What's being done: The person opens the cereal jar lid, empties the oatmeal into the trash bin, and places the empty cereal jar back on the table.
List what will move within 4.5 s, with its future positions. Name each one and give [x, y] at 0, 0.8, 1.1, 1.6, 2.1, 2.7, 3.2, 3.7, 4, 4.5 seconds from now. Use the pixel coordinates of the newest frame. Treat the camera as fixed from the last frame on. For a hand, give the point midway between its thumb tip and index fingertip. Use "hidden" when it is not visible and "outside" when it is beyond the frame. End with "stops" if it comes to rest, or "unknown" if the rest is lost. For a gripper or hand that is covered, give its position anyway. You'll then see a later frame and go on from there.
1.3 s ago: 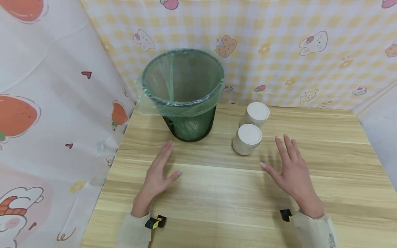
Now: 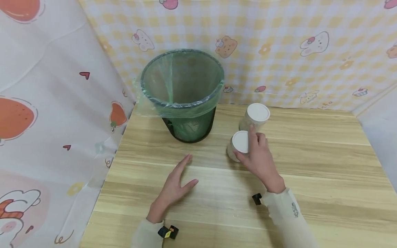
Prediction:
clear plastic oatmeal jar: [238, 148] [224, 163] [217, 169] [210, 176] [212, 179] [212, 181] [214, 181] [214, 183] [214, 186] [216, 187]
white round jar lid: [243, 142] [227, 158] [218, 164] [212, 171] [214, 174] [219, 176] [223, 177] [220, 182] [222, 184] [224, 184]
left hand: [192, 168] [205, 169] [207, 171] [208, 174] [211, 178] [215, 181] [216, 183] [215, 186] [217, 187] [219, 188]
right hand: [241, 140] [224, 159] [215, 165] [208, 171] [209, 175] [213, 172] [215, 174] [209, 181] [213, 188] [218, 182]

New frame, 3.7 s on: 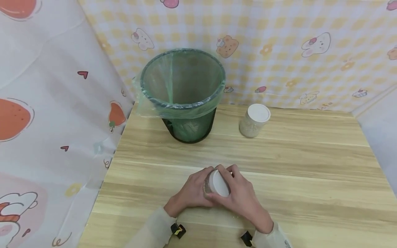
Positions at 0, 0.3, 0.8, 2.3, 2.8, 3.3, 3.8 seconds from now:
right hand: [210, 183] [213, 189] [219, 183] [218, 188] [220, 174] [217, 186] [219, 175]

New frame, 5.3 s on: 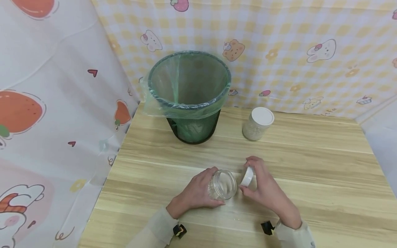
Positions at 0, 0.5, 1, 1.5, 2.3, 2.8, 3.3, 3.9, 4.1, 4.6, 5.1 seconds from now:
clear plastic oatmeal jar: [221, 186] [220, 185] [220, 185] [218, 186] [211, 188] [211, 188] stops
left hand: [219, 188] [219, 189] [220, 189] [216, 190] [211, 190] [199, 187] [201, 184] [198, 186] [199, 186] [201, 188] [175, 151]
right hand: [242, 178] [240, 179] [239, 180] [238, 181] [233, 185] [229, 185] [219, 190] [213, 192] stops

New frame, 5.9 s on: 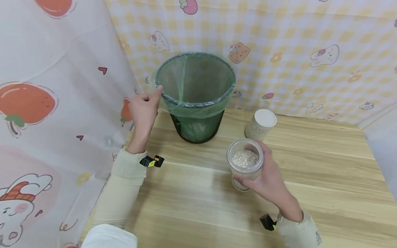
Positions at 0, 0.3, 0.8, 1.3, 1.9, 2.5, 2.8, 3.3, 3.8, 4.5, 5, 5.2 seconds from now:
clear plastic oatmeal jar: [245, 161] [245, 145] [234, 113] [228, 90] [206, 77] [210, 81] [213, 84] [213, 88] [214, 88] [213, 87] stops
green trash bin with liner: [196, 99] [196, 99] [197, 101] [196, 106] [200, 112] stops
right hand: [243, 161] [241, 146] [229, 114] [221, 91] [202, 77] [209, 81] [212, 85] [212, 86] [213, 86] [212, 85] [211, 82] [212, 80]

